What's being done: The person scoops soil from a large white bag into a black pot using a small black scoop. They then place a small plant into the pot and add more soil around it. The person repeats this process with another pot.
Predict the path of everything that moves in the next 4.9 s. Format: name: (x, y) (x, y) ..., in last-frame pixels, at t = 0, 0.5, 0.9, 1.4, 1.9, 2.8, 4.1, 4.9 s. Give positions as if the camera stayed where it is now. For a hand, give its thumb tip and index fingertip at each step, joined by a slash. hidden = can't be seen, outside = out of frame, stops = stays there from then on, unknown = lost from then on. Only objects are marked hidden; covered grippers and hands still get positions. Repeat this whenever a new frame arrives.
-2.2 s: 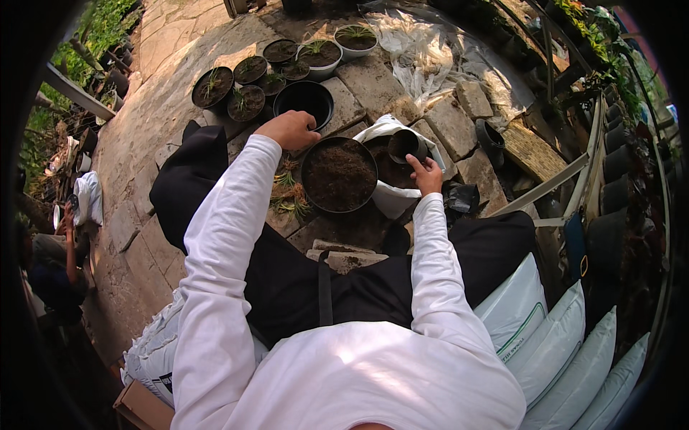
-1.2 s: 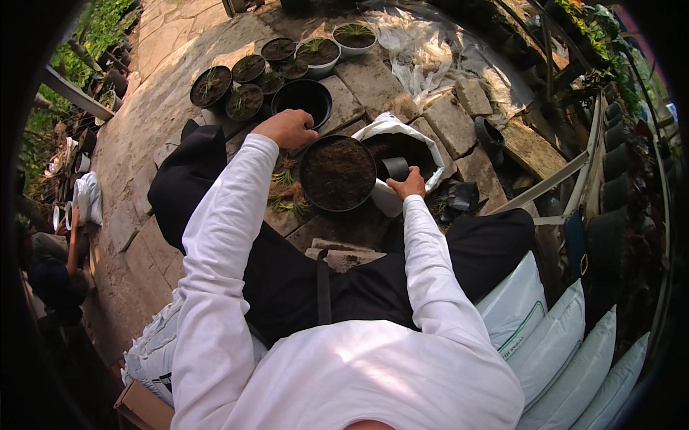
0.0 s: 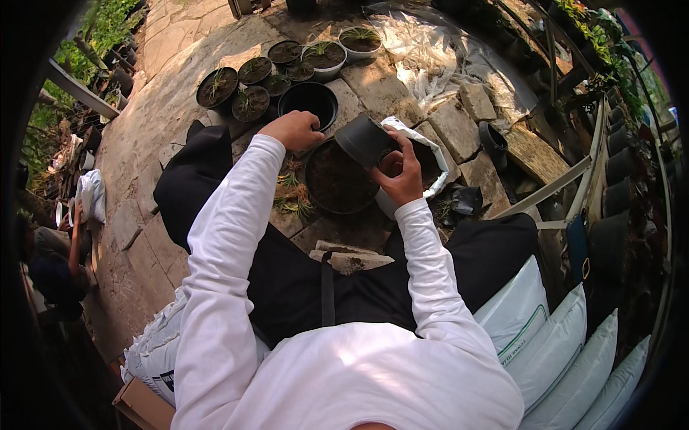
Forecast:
small black scoop cup: (364, 141) (409, 171) (406, 167) (410, 149) (385, 142) (405, 164) (423, 173) (423, 173)
black plastic pot with soil: (341, 176) (341, 176) (341, 176) (341, 176) (341, 176) (341, 176) (342, 175) (358, 177)
left hand: (321, 137)/(316, 128) (321, 137)/(316, 129) (321, 138)/(315, 127) (320, 136)/(314, 126) (320, 136)/(314, 128) (320, 137)/(314, 128) (320, 141)/(312, 143) (320, 156)/(330, 156)
right hand: (371, 167)/(394, 132) (400, 181)/(426, 172) (399, 175)/(417, 177) (406, 162)/(428, 158) (389, 172)/(410, 140) (399, 173)/(419, 172) (381, 170)/(378, 177) (399, 159)/(394, 164)

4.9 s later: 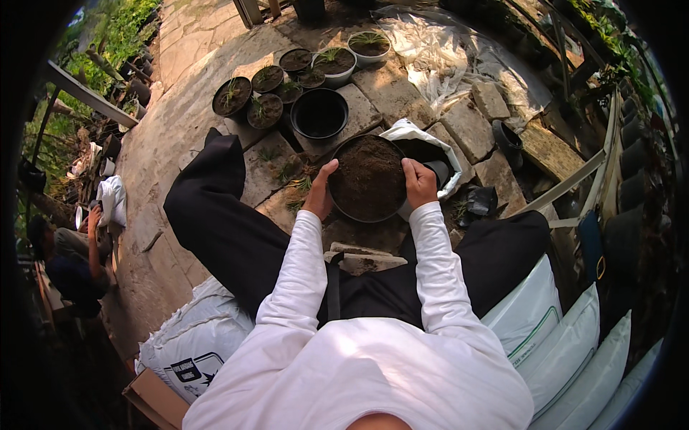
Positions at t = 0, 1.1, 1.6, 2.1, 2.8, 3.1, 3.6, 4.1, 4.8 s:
black plastic pot with soil: (368, 178) (362, 172) (362, 173) (356, 173) (354, 179) stops
left hand: (330, 160)/(341, 159) (321, 169)/(340, 161) (320, 172)/(344, 163) (318, 168)/(335, 162) (318, 166)/(326, 163) (299, 162)/(299, 163) (290, 170)/(286, 164) (262, 165)/(267, 168) (289, 168)/(289, 173)
right hand: (407, 160)/(403, 165) (430, 149)/(393, 134) (424, 145)/(396, 129) (403, 142)/(382, 139) (392, 157)/(381, 152) (392, 159)/(382, 154) stops

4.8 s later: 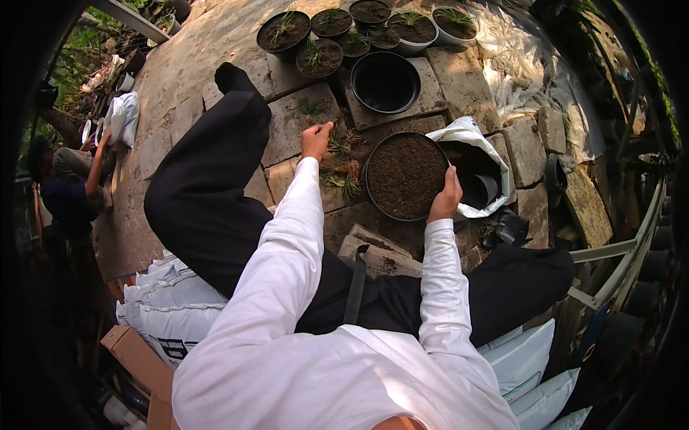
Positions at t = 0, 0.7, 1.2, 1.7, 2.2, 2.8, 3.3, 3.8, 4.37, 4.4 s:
small grassy plant: (309, 107) (316, 88) (383, 81) (414, 116) (409, 134) (415, 136) (413, 148) (415, 148) (419, 153) (419, 154)
left hand: (330, 127)/(328, 133) (314, 101)/(308, 100) (369, 98)/(378, 91) (411, 129)/(412, 122) (407, 123)/(405, 112) (418, 146)/(415, 140) (408, 155)/(402, 144) (410, 156)/(399, 142) (408, 161)/(403, 143) (408, 162)/(403, 143)

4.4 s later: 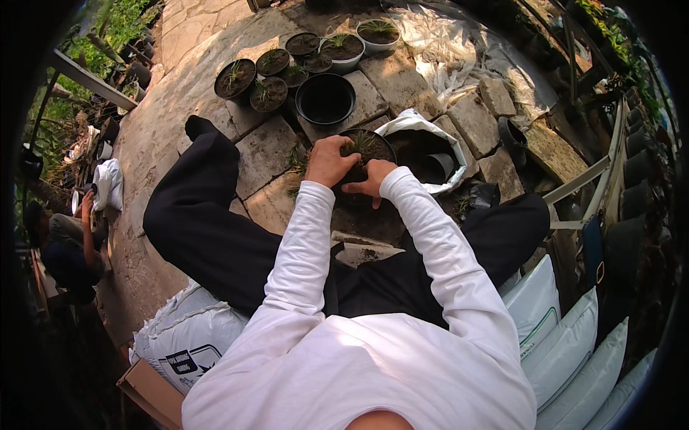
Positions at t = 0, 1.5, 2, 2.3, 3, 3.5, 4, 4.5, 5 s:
black plastic pot with soil: (358, 169) (358, 169) (358, 169) (358, 169) (358, 169) (358, 169) (357, 167) (363, 148) (407, 54)
small grassy plant: (362, 145) (363, 155) (359, 154) (360, 155) (359, 161) (359, 156) (360, 160) (370, 142) (414, 51)
left hand: (357, 156)/(349, 143) (357, 148)/(346, 156) (343, 142)/(339, 152) (344, 157)/(343, 152) (350, 166)/(355, 155) (345, 150)/(347, 144) (319, 139)/(318, 138) (299, 127)/(301, 128) (312, 138)/(315, 139)
right hand: (344, 188)/(372, 184) (365, 173)/(373, 166) (365, 162)/(370, 159) (378, 153)/(381, 146) (366, 170)/(368, 155) (369, 164)/(371, 145) (389, 162)/(393, 165) (401, 150)/(400, 162) (424, 75)/(415, 82)

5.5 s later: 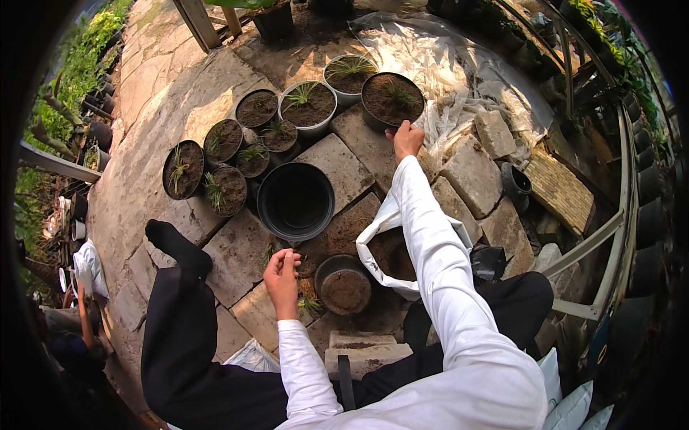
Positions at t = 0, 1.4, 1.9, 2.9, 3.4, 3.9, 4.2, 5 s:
small black scoop cup: (446, 268) (446, 268) (446, 268) (446, 268) (446, 268) (433, 251) (430, 253) (427, 261)
empty black plastic pot: (296, 201) (297, 198) (296, 201) (357, 306) stops
large white soil bag: (398, 249) (398, 249) (398, 249) (398, 249) (398, 249) (398, 249) (398, 249) (409, 239)
left hand: (289, 252)/(292, 250) (272, 221)/(265, 218) (262, 210)/(256, 209) (312, 278)/(313, 262) (312, 275)/(309, 258) (318, 275)/(311, 260) (311, 274)/(307, 263) (394, 218)/(387, 201)
right hand: (407, 119)/(395, 129) (335, 184)/(340, 176) (340, 181)/(342, 176) (388, 307)/(385, 287) (389, 302)/(389, 283) (429, 252)/(449, 240) (422, 252)/(444, 232) (426, 266)/(436, 264)

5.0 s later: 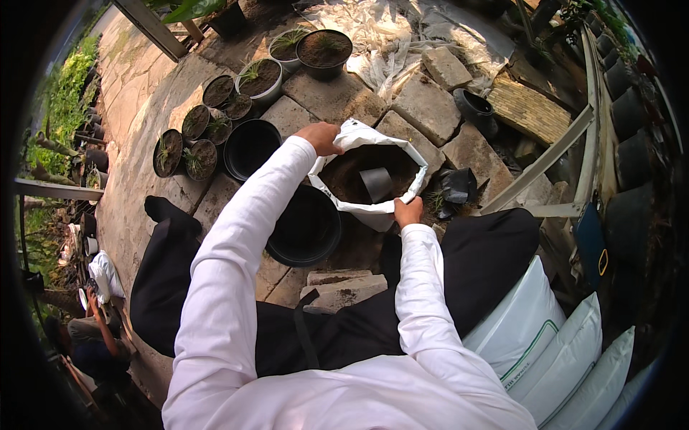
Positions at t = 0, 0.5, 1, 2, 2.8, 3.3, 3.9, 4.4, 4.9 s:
left hand: (340, 149)/(334, 137) (316, 131)/(317, 129) (313, 138)/(315, 138) (343, 125)/(336, 128) (319, 136)/(322, 142) (347, 138)/(348, 128) (349, 123)/(347, 126) (333, 137)/(328, 132) (331, 138)/(317, 141)
right hand: (397, 199)/(407, 197) (421, 197)/(420, 193) (421, 199)/(419, 195) (424, 180)/(418, 187) (408, 207)/(406, 201) (412, 180)/(417, 181) (419, 182)/(414, 184) (396, 199)/(405, 203) (391, 206)/(390, 215)

